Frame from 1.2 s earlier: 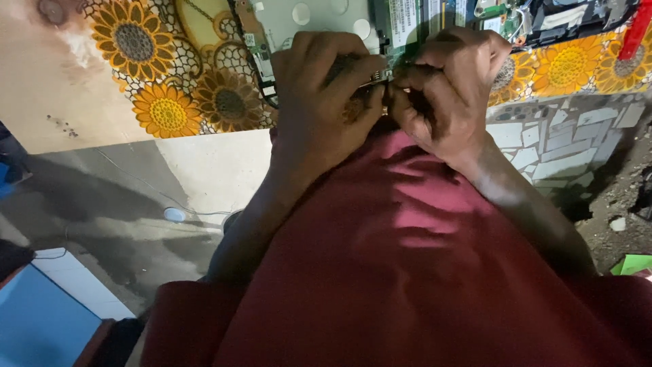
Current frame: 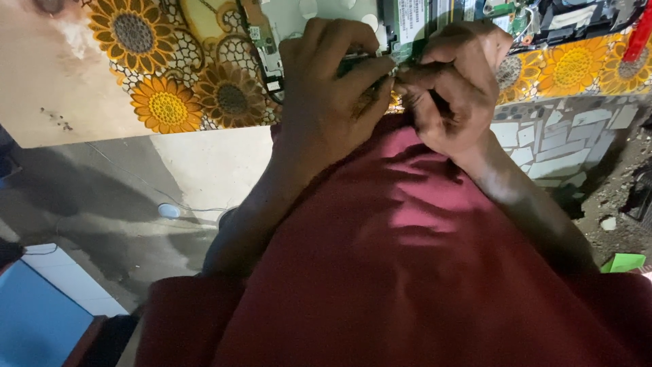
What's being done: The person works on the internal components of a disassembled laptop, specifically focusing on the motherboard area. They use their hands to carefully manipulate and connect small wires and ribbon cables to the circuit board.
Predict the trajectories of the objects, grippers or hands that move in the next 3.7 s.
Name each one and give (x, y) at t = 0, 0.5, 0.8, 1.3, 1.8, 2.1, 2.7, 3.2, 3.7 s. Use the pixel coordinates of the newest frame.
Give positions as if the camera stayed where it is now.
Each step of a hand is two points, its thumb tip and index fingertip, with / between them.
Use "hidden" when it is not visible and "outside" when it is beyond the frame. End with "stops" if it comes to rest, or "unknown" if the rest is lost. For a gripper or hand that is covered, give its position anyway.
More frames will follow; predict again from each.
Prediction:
right hand: (412, 79)/(409, 81) (412, 73)/(411, 75) (424, 76)/(412, 79) (409, 73)/(412, 83) (410, 76)/(409, 80) (412, 74)/(413, 82) (404, 69)/(414, 82) stops

